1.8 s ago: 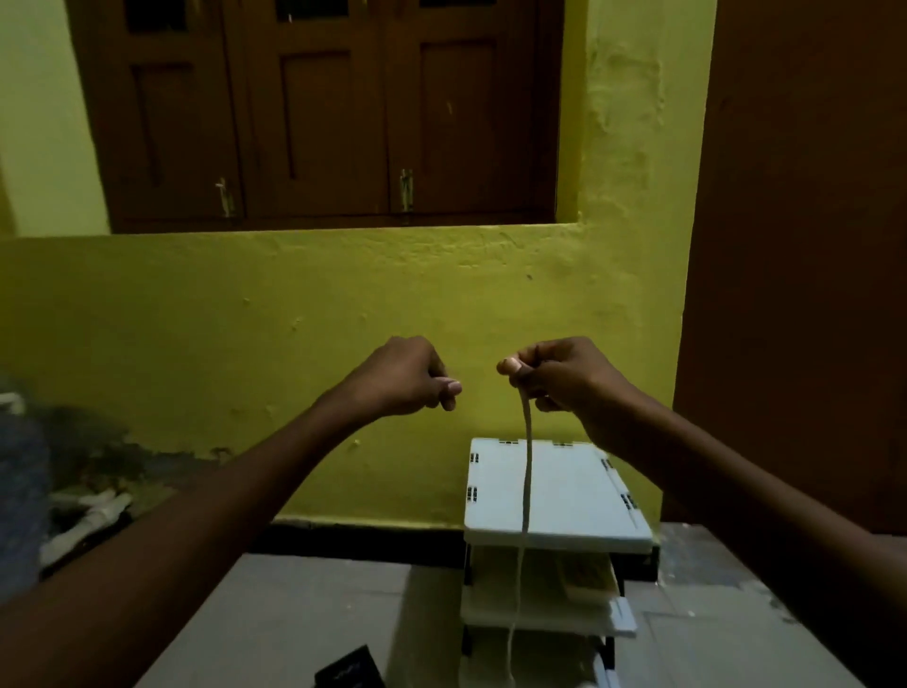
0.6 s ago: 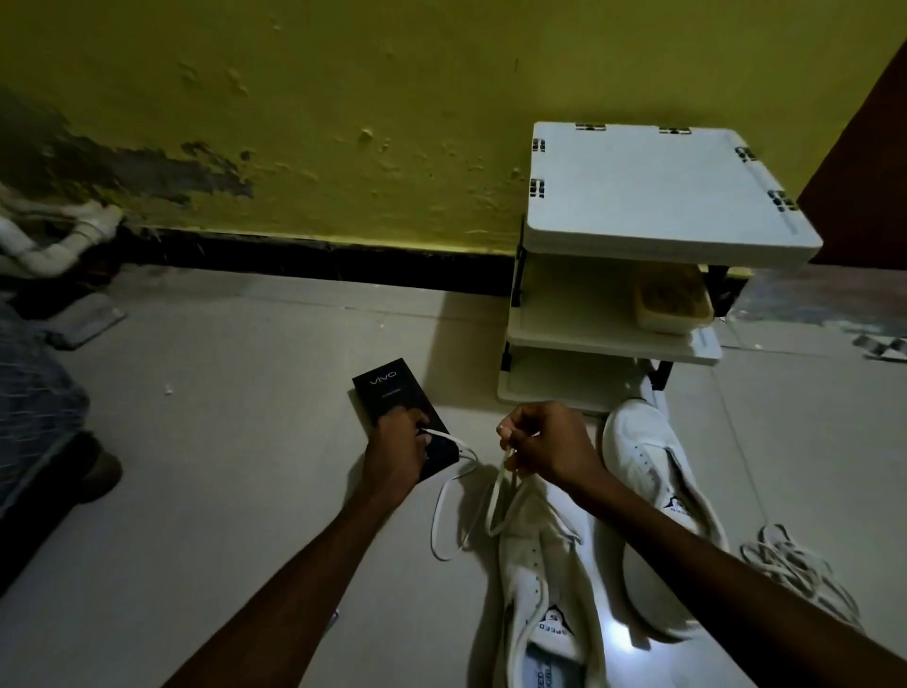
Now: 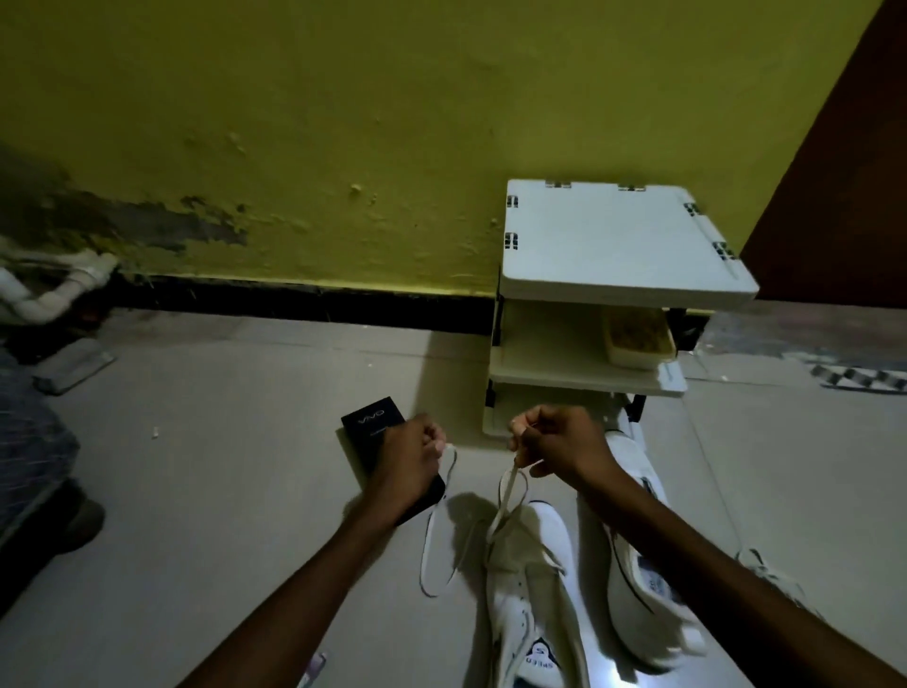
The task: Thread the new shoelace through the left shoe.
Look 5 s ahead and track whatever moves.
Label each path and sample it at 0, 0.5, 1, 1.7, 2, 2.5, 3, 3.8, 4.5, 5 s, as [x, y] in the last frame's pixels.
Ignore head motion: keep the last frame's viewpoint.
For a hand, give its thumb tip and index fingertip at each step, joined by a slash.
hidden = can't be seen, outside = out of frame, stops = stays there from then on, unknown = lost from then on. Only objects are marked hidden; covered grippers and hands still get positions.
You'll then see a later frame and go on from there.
white flat shoelace: [468, 532] [574, 370] [690, 246] [800, 74] [805, 58] [609, 498] [562, 506] [551, 516] [595, 424] [731, 72]
left hand: [428, 448]/[440, 448] [559, 223]/[547, 211] outside outside outside [528, 368]/[560, 371] [517, 571]/[510, 562] [485, 524]/[476, 518] [555, 320]/[554, 309] outside
right hand: [517, 426]/[511, 432] [600, 183]/[590, 196] outside outside outside [606, 376]/[608, 394] [562, 579]/[559, 567] [557, 563]/[559, 546] [600, 323]/[592, 318] outside

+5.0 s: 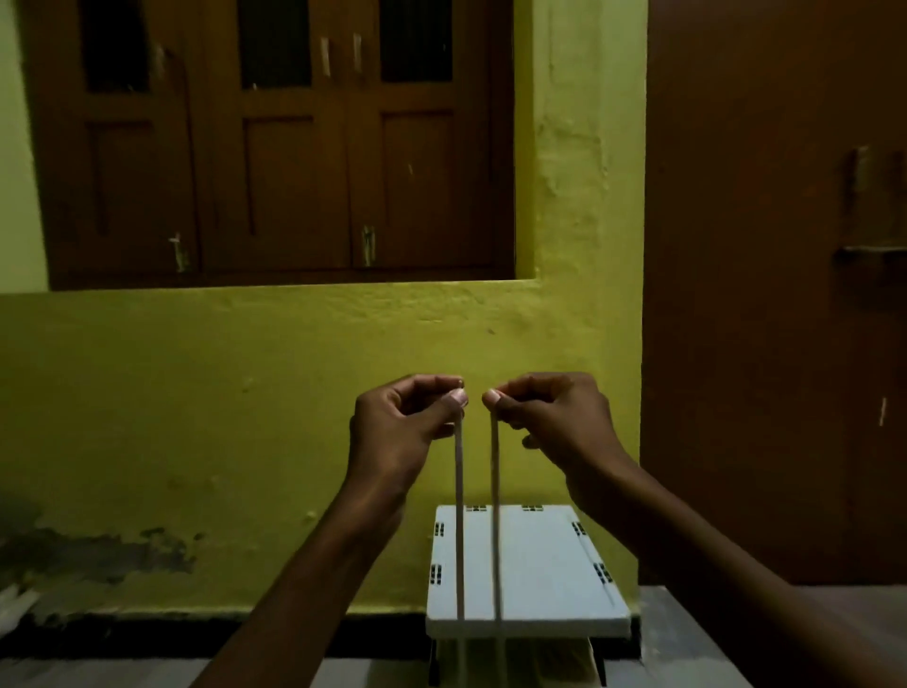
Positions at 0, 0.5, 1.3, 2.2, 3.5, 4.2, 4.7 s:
white flat shoelace: [496, 546] [500, 513] outside outside outside outside outside
left hand: [462, 397]/[460, 382] [468, 373]/[465, 357] outside outside outside outside outside
right hand: [485, 392]/[490, 393] [487, 357]/[486, 358] outside outside outside outside outside

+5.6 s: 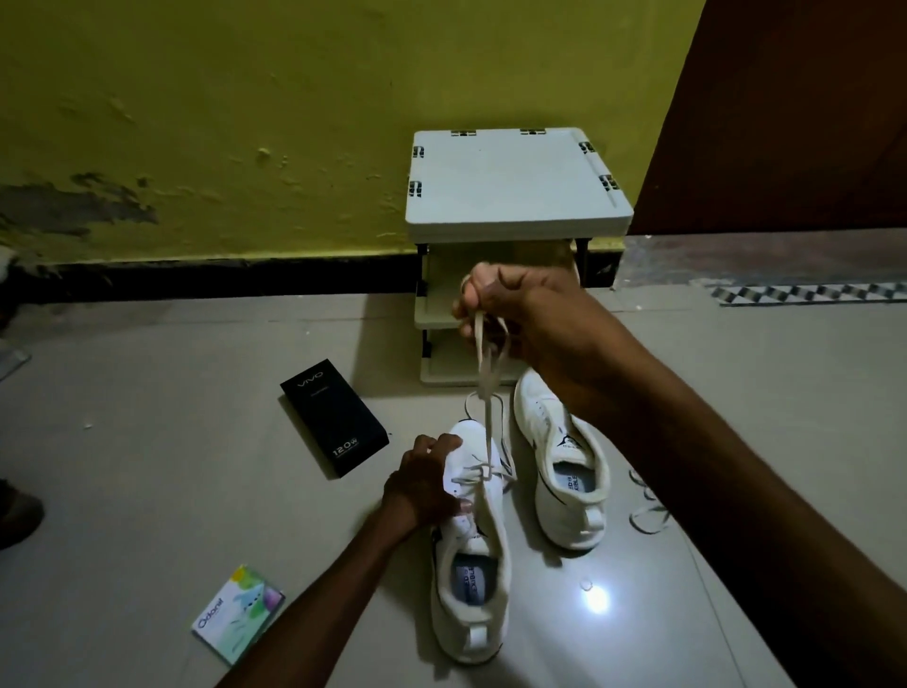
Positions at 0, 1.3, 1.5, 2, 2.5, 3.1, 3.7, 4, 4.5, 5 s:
white flat shoelace: [488, 390] [471, 456] [471, 471] [456, 475] [450, 478] [450, 477] [446, 484] [449, 483] [449, 480] [443, 478]
left hand: [471, 505]/[456, 440] [470, 442]/[450, 445] [476, 496]/[443, 470] [442, 488]/[447, 486] [439, 489]/[446, 484] [443, 487]/[447, 485] [438, 481]/[445, 483] [447, 481]/[445, 486] [448, 480]/[447, 487] [429, 468]/[432, 472]
right hand: [477, 274]/[466, 310] [472, 445]/[473, 444] [469, 463]/[469, 465] [458, 478]/[467, 483] [451, 478]/[458, 481] [441, 494]/[455, 481] [448, 483]/[456, 488] [459, 486]/[462, 491] [467, 490]/[475, 500] [456, 507]/[471, 502]

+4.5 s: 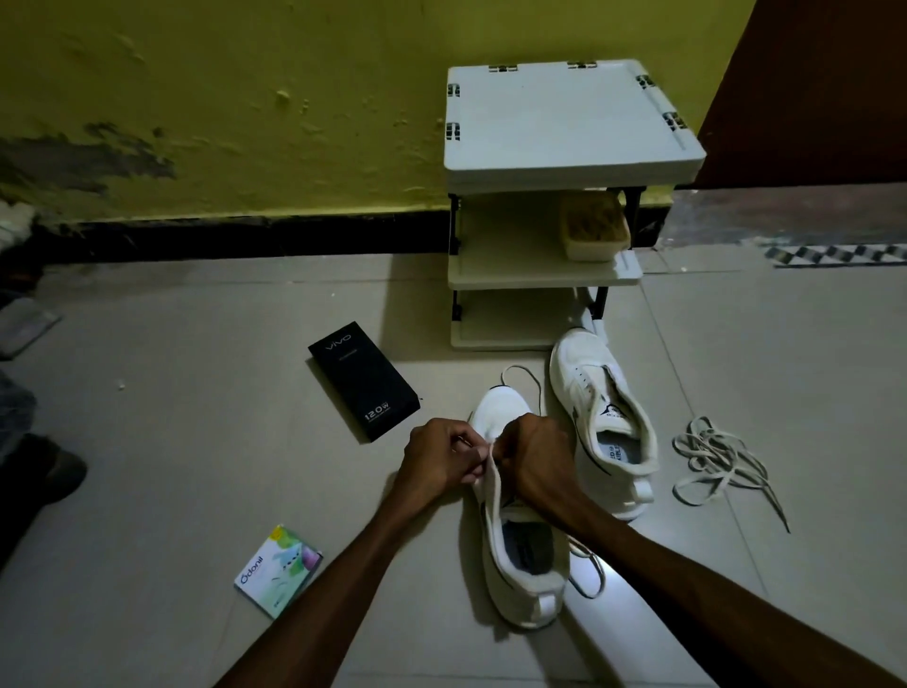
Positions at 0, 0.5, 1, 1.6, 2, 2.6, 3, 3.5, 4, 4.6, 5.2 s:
white flat shoelace: [486, 448] [480, 446] [494, 448] [449, 384] [495, 452] [498, 371] [491, 399] [527, 447] [525, 454] [523, 457] [512, 451]
left hand: [485, 448]/[484, 455] [466, 435]/[469, 440] [492, 457]/[489, 452] [422, 255]/[433, 250] [492, 440]/[466, 446] [481, 286]/[471, 308] [456, 357]/[479, 369] [513, 448]/[521, 451] [510, 455]/[519, 458] [515, 446]/[523, 460] [503, 447]/[508, 454]
right hand: [505, 458]/[515, 469] [494, 475]/[509, 471] [498, 481]/[517, 481] [497, 481]/[514, 483] [495, 478]/[513, 488] [496, 477]/[516, 485] [512, 452]/[510, 462] [551, 475]/[567, 485] [538, 464]/[533, 473] [520, 456]/[518, 468] [519, 464]/[522, 462]

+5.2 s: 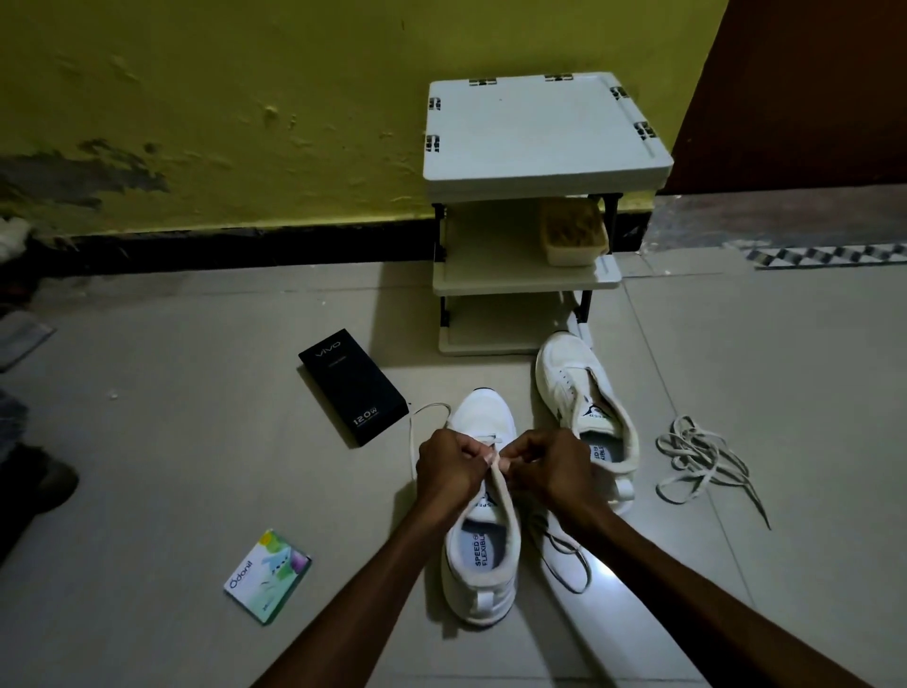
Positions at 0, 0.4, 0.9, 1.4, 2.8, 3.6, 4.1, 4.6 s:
white flat shoelace: [496, 452] [496, 452] [510, 442] [507, 445] [502, 418] [515, 449] [514, 431] [510, 397]
left hand: [488, 449]/[493, 456] [486, 469]/[493, 462] [514, 466]/[505, 475] [499, 482]/[506, 472] [503, 491]/[485, 423] [475, 449]/[487, 432] [508, 440]/[515, 427] [474, 336]/[477, 330]
right hand: [502, 465]/[505, 463] [508, 457]/[503, 462] [533, 431]/[518, 421] [505, 428]/[531, 430] [498, 339]/[505, 383] [527, 468]/[540, 461] [511, 390]/[518, 406] [546, 481]/[559, 485]

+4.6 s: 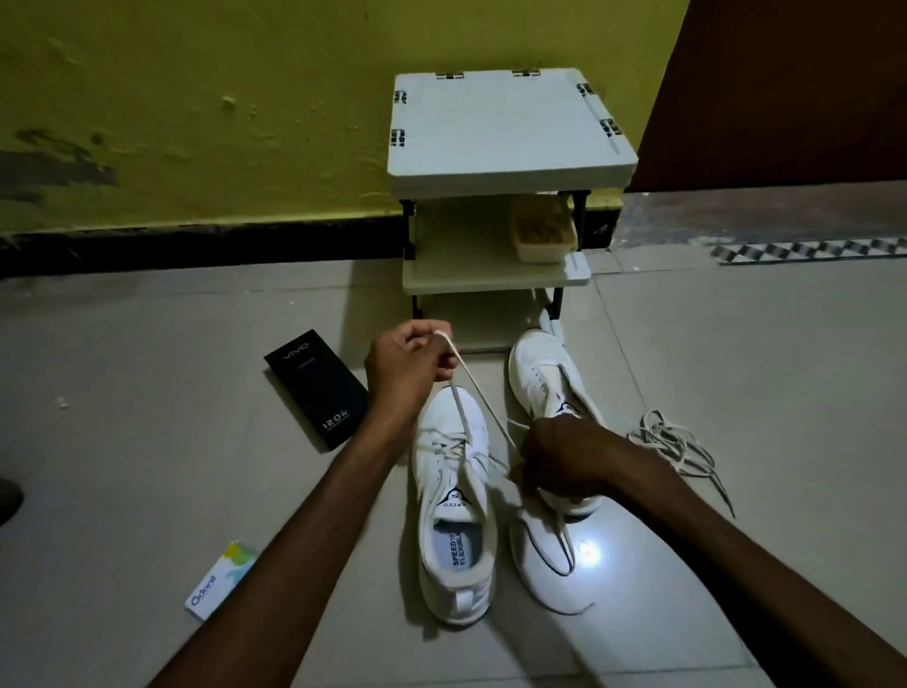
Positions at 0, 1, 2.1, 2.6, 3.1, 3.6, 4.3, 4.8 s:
white flat shoelace: [480, 397] [469, 447] [445, 451] [439, 450] stops
left hand: [443, 335]/[446, 329] [446, 418]/[446, 396] [458, 481]/[435, 460] [423, 478]/[428, 460] [423, 476]/[430, 465] [427, 463]/[428, 471] [434, 461]/[432, 461] [415, 458]/[419, 459]
right hand: [518, 481]/[531, 484] [457, 409]/[440, 390] [449, 446]/[452, 451] [450, 461]/[449, 464] [435, 468]/[445, 473] [437, 465]/[445, 472] [441, 465]/[438, 466] [444, 456]/[445, 446]

